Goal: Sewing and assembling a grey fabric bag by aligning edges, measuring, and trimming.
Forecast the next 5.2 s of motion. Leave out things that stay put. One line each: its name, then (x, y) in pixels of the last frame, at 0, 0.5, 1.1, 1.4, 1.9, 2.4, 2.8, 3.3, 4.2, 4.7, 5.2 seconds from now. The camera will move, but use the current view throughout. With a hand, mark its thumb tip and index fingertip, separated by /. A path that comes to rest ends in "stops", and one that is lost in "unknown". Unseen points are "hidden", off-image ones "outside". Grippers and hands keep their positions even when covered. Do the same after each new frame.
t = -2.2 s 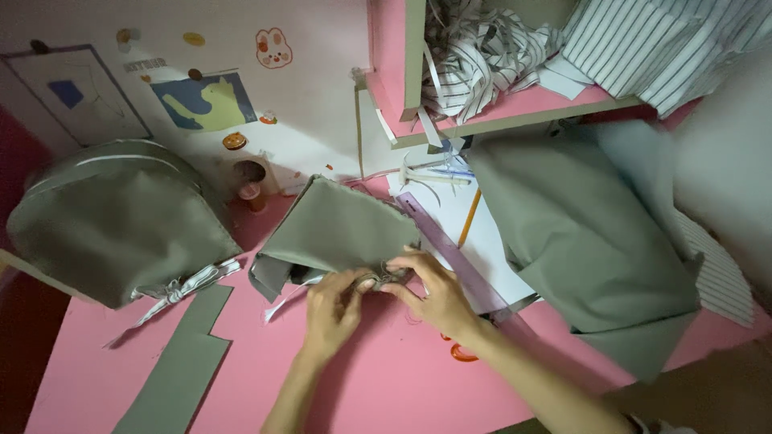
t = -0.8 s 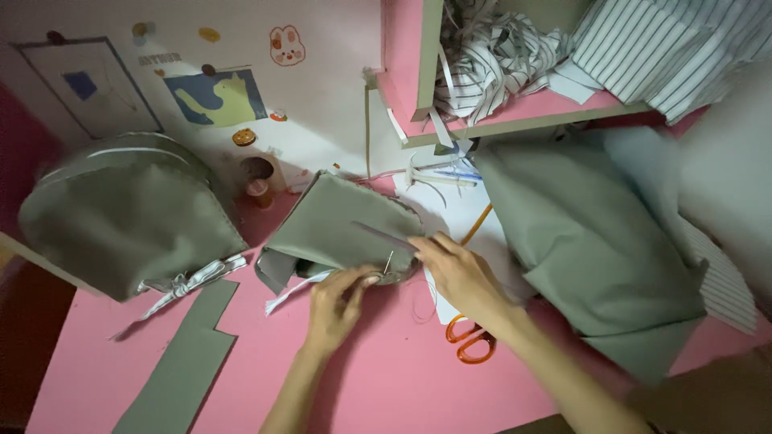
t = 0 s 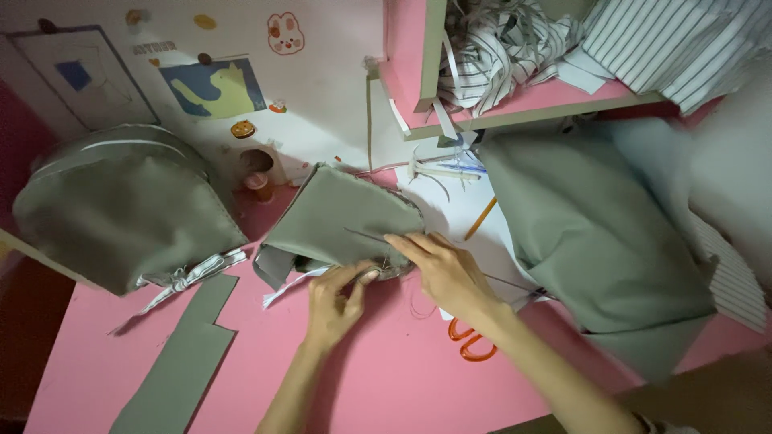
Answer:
purple plastic ruler: (428, 256) (431, 261) (437, 265) (436, 266) (438, 267) (435, 268) (437, 264) (449, 265) stops
right hand: (427, 270)/(388, 238) (427, 274)/(387, 243) (426, 279)/(389, 248) (425, 278)/(388, 249) (424, 279)/(388, 251) (423, 275)/(387, 255) (418, 276)/(385, 246) (408, 253)/(392, 244) (406, 255)/(382, 243) (417, 259)/(378, 239) (416, 261)/(379, 244)

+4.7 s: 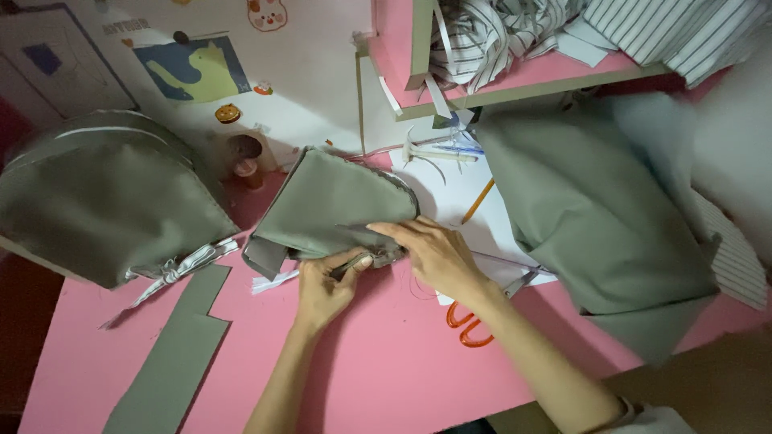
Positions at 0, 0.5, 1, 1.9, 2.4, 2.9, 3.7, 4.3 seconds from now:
purple plastic ruler: (434, 248) (441, 251) (451, 250) stops

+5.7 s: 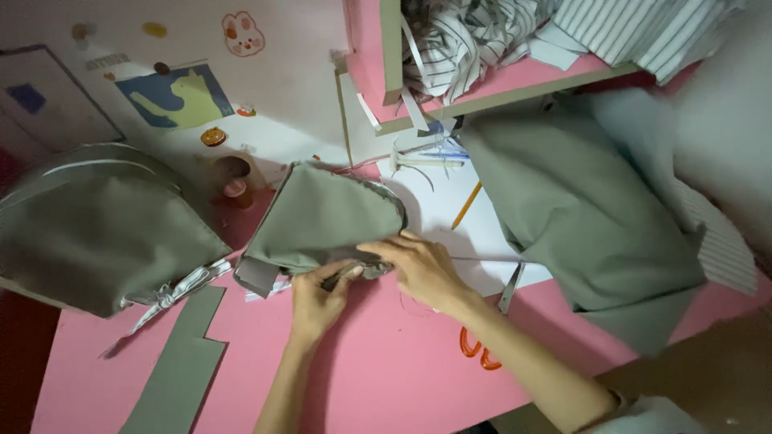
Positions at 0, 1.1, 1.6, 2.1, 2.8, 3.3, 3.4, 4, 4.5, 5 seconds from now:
purple plastic ruler: (428, 256) (452, 251) stops
sewing needle with thread: hidden (370, 275) (370, 270) (418, 239) (478, 222) (464, 239) (457, 235) (459, 210) (475, 204) (368, 256)
right hand: (404, 264)/(361, 247) (373, 260)/(372, 255) (370, 266)/(375, 245) (416, 247)/(411, 255) (484, 219)/(485, 225) (494, 233)/(497, 236) (491, 231)/(500, 234) (475, 190)/(480, 206) (480, 223)/(488, 214) (367, 253)/(368, 249)

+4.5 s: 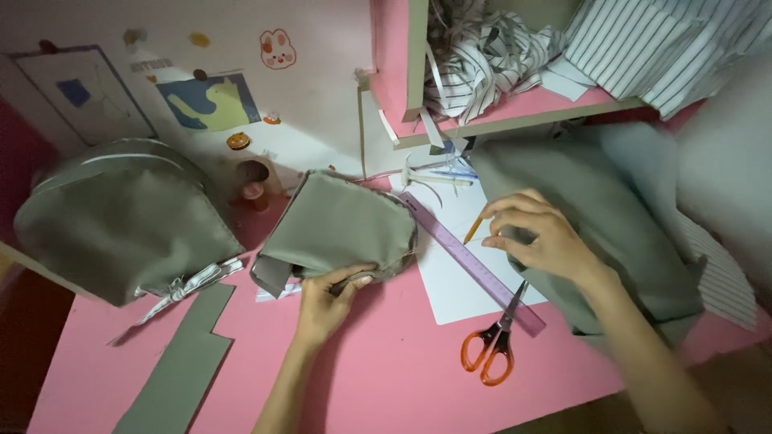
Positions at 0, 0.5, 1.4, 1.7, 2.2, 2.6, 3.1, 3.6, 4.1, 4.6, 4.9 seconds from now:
small grey fabric pouch: (335, 230) (333, 228) (329, 228) (326, 232) (316, 246) (360, 290) (348, 322) (348, 331) (348, 330) (350, 332) (345, 319)
sewing needle with thread: (481, 219) (376, 262) (368, 279) (371, 266) hidden hidden hidden hidden hidden hidden hidden
left hand: (370, 277)/(375, 268) (370, 274)/(371, 268) (363, 275)/(365, 269) (363, 270)/(362, 263) (368, 235)/(369, 222) (387, 222)/(375, 214) (379, 253)/(374, 250) (379, 270)/(365, 277) (373, 270)/(360, 268) (367, 272)/(363, 259) (366, 243)/(374, 238)
right hand: (485, 238)/(493, 230) (376, 259)/(376, 255) (370, 263)/(368, 262) (383, 279)/(381, 258) (393, 236)/(389, 224) (407, 225)/(400, 227) (389, 264)/(386, 249) (411, 277)/(389, 268) (406, 279)/(389, 269) (406, 278)/(391, 269) (395, 241)/(381, 242)

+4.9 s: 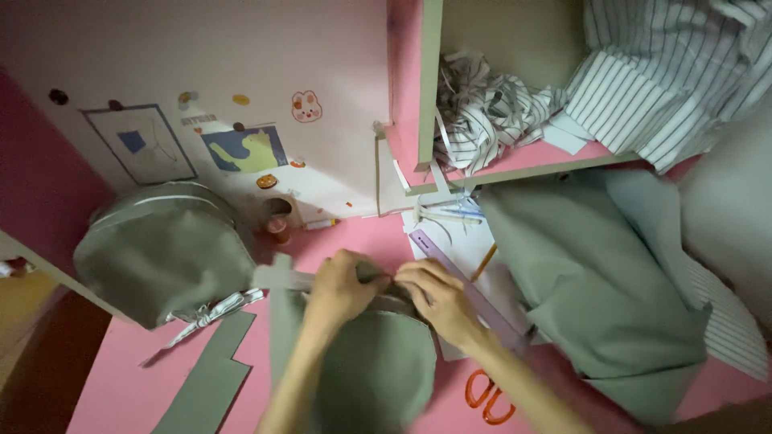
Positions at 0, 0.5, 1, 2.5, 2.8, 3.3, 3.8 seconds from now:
small grey fabric pouch: (358, 352) (340, 281) (341, 285) (348, 285) (345, 281) stops
left hand: (380, 280)/(387, 276) (399, 269)/(398, 259) (381, 302)/(387, 313) (388, 307)/(391, 303) (387, 311)/(390, 300) (380, 307)/(380, 299) (376, 298)/(380, 307)
right hand: (407, 279)/(394, 281) (411, 258)/(400, 270) (400, 294)/(396, 304) (394, 301)/(382, 306) (391, 293)/(388, 287) (381, 300)/(371, 310) (385, 292)/(375, 297)

